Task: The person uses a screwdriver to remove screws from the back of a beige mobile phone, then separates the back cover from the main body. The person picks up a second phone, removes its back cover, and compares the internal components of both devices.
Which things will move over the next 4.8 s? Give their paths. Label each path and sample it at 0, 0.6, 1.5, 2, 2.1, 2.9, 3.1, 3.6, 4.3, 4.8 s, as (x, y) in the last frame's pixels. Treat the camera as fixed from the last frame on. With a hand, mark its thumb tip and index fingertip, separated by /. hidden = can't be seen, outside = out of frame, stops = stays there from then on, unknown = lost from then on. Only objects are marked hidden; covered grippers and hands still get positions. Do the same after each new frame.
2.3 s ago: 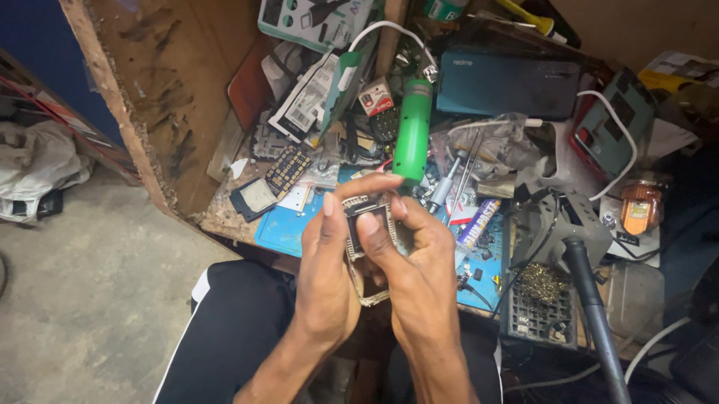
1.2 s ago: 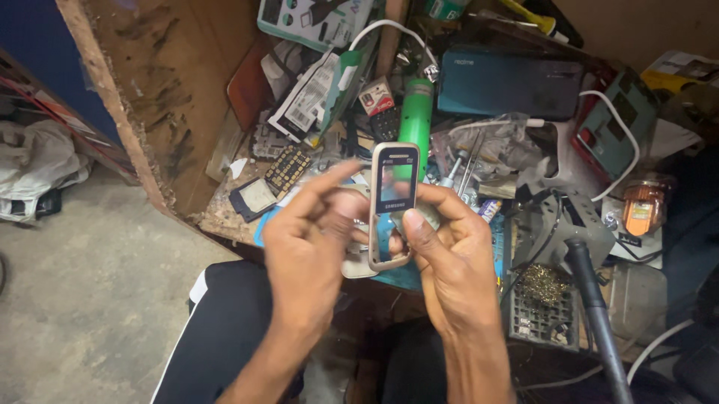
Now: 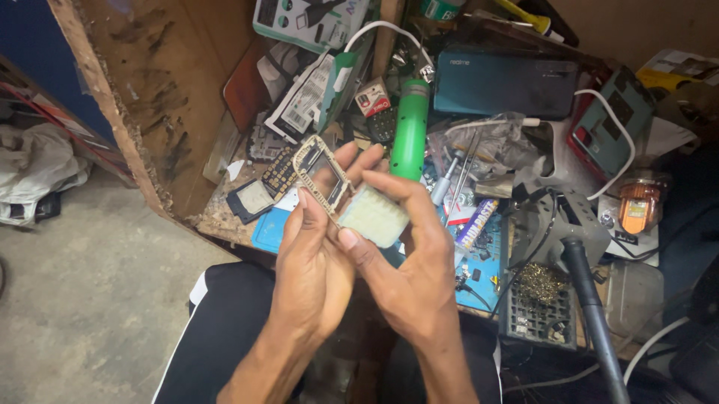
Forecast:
beige phone front housing: (339, 195) (334, 188) (340, 191) (343, 190) (343, 191) (341, 181) (350, 184) (344, 197) (338, 196) (385, 170)
translucent rubber phone keypad: (373, 217) (373, 210) (364, 207) (365, 207) (365, 208) (361, 206) (366, 211) (361, 223) (356, 221) (392, 200)
left hand: (299, 188)/(349, 153) (294, 191)/(341, 148) (296, 188)/(342, 150) (309, 191)/(342, 154) (307, 189)/(344, 154) (336, 195)/(349, 154) (341, 196)/(358, 158) (363, 204)/(357, 178) (362, 203)/(351, 179) (328, 192)/(327, 182)
right hand: (345, 235)/(370, 181) (353, 226)/(376, 182) (356, 231)/(368, 201) (353, 229)/(372, 193) (353, 229)/(372, 193) (383, 211)/(385, 190) (386, 211)/(381, 196) (379, 219)/(379, 209) (374, 225)/(374, 210) (413, 208)/(415, 194)

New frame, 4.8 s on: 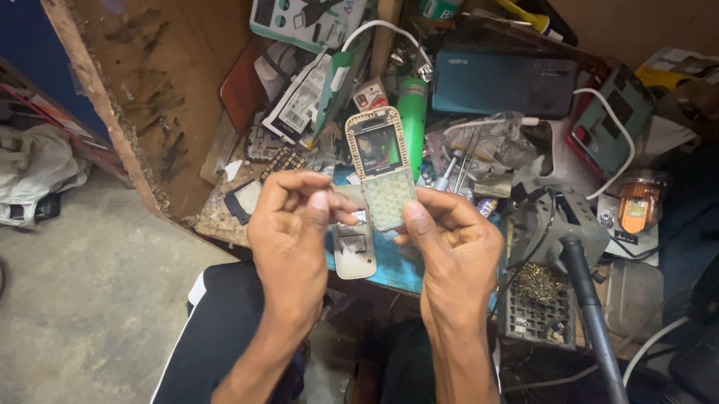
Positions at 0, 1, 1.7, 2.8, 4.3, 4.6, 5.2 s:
beige phone front housing: (382, 169) (378, 175) (379, 168) (384, 176) (388, 207) (384, 205) (370, 186)
translucent rubber phone keypad: (389, 200) (383, 204) (383, 197) (386, 206) (390, 237) (389, 234) (376, 215)
left hand: (325, 193)/(324, 182) (370, 216)/(357, 185) (378, 221)/(367, 177) (384, 230)/(371, 184) (383, 222)/(382, 200) (380, 220)/(378, 201) (362, 211)/(359, 173)
right hand: (410, 207)/(412, 193) (402, 211)/(404, 196) (396, 214)/(399, 191) (408, 211)/(401, 190) (399, 215)/(395, 207) (405, 215)/(394, 206) (389, 217)/(386, 191)

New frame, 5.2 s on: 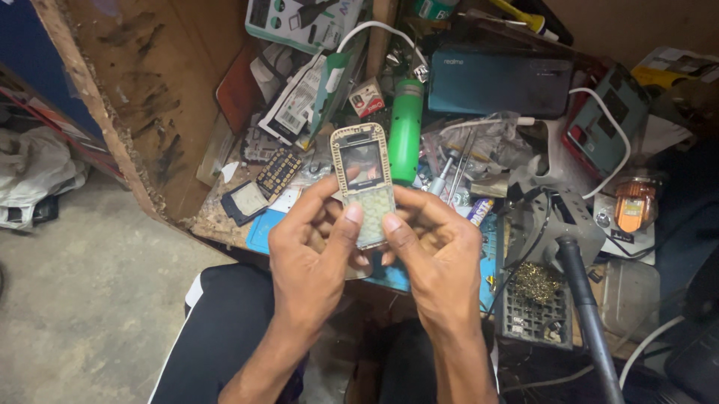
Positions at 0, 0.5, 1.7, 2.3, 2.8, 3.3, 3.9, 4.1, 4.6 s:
beige phone front housing: (365, 186) (366, 169) (376, 174) (391, 185) (404, 195) (365, 215) (337, 200) stops
translucent rubber phone keypad: (372, 215) (369, 200) (379, 204) (389, 216) (400, 225) (382, 241) (362, 218) stops
left hand: (357, 211)/(354, 173) (371, 224)/(354, 160) (371, 224)/(362, 175) (381, 234)/(372, 178) (392, 244)/(388, 189) (347, 223)/(335, 137) (315, 201)/(304, 137) (316, 201)/(303, 138) (312, 204)/(297, 141)
right hand: (385, 217)/(382, 191) (395, 219)/(391, 183) (399, 221)/(398, 190) (408, 211)/(398, 198) (418, 206)/(410, 204) (398, 211)/(394, 200) (351, 246)/(353, 200) (352, 244)/(345, 208) (356, 247)/(349, 213)

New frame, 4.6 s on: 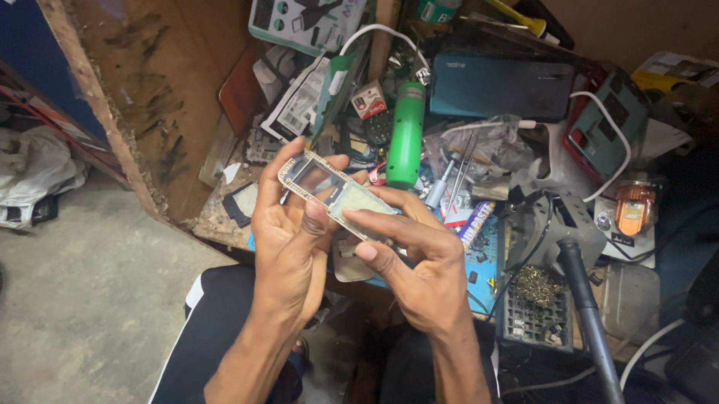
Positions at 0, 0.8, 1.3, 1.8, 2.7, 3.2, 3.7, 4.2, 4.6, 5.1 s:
beige phone front housing: (339, 200) (334, 197) (361, 217) (369, 222) (368, 221) (351, 210) (352, 208) (342, 206) (344, 206) (358, 215)
translucent rubber phone keypad: (364, 214) (357, 214) (371, 245) (373, 251) (373, 250) (360, 238) (362, 235) (352, 233) (353, 233) (365, 243)
left hand: (315, 205)/(300, 142) (304, 202)/(297, 137) (330, 203)/(350, 143) (335, 209)/(367, 150) (337, 211)/(366, 152) (315, 199)/(343, 142) (317, 202)/(343, 143) (304, 195)/(331, 140) (303, 192)/(333, 139) (321, 202)/(352, 147)
right hand: (358, 249)/(351, 214) (371, 245)/(367, 207) (386, 228)/(377, 211) (378, 231)/(376, 218) (384, 223)/(373, 226) (360, 247)/(356, 213) (350, 257)/(354, 210) (362, 253)/(347, 201) (370, 242)/(349, 203) (383, 222)/(363, 221)

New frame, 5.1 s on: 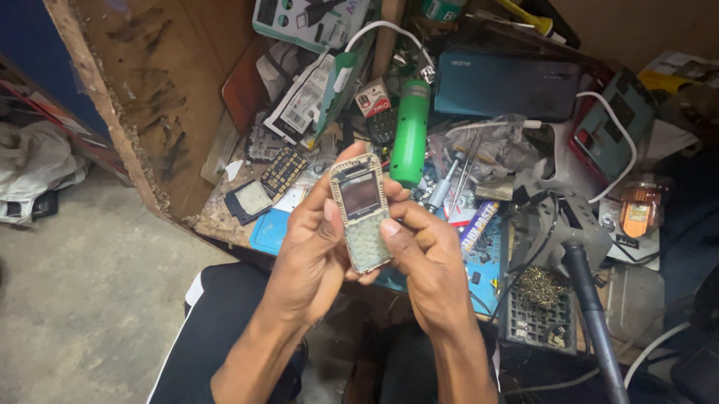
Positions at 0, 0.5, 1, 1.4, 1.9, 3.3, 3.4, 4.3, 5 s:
beige phone front housing: (363, 214) (370, 218) (373, 221) (376, 222) (353, 208) (370, 220) (371, 219) (349, 206) (350, 208)
translucent rubber phone keypad: (370, 242) (377, 247) (379, 250) (385, 246) (364, 235) (378, 249) (379, 248) (361, 233) (361, 236)
left hand: (326, 200)/(357, 146) (337, 212)/(367, 153) (343, 215)/(371, 156) (347, 221)/(373, 159) (317, 198)/(342, 143) (342, 217)/(366, 155) (342, 217)/(366, 157) (310, 194)/(338, 141) (313, 196)/(339, 142)
right hand: (388, 221)/(367, 220) (386, 223)/(374, 228) (380, 226)/(373, 225) (366, 237)/(368, 219) (357, 253)/(353, 209) (381, 226)/(373, 231) (381, 227)/(371, 229) (352, 260)/(349, 209) (378, 236)/(351, 208)

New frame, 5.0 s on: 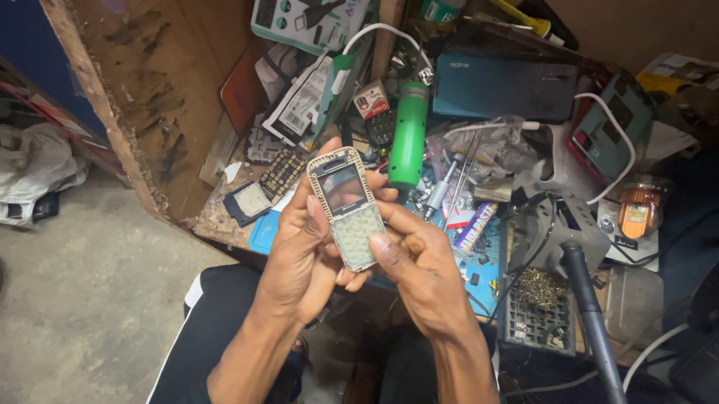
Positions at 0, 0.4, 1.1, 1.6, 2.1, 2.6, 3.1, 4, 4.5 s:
beige phone front housing: (348, 209) (367, 219) (286, 184) (321, 198) (323, 200) (358, 218) (361, 221) (356, 218) (368, 224)
translucent rubber phone keypad: (359, 237) (377, 248) (301, 212) (342, 219) (345, 221) (369, 247) (375, 244) (364, 248) (377, 253)
left hand: (311, 197)/(337, 143) (335, 217)/(363, 155) (242, 175)/(269, 127) (289, 199)/(299, 132) (289, 197)/(303, 135) (327, 209)/(355, 150) (332, 217)/(359, 157) (320, 209)/(355, 153) (334, 221)/(366, 163)
right hand: (376, 237)/(349, 209) (393, 220)/(370, 230) (459, 199)/(444, 200) (339, 266)/(350, 208) (335, 266)/(349, 208) (377, 229)/(371, 217) (357, 243)/(367, 216) (379, 229)/(363, 219) (368, 235)/(372, 231)

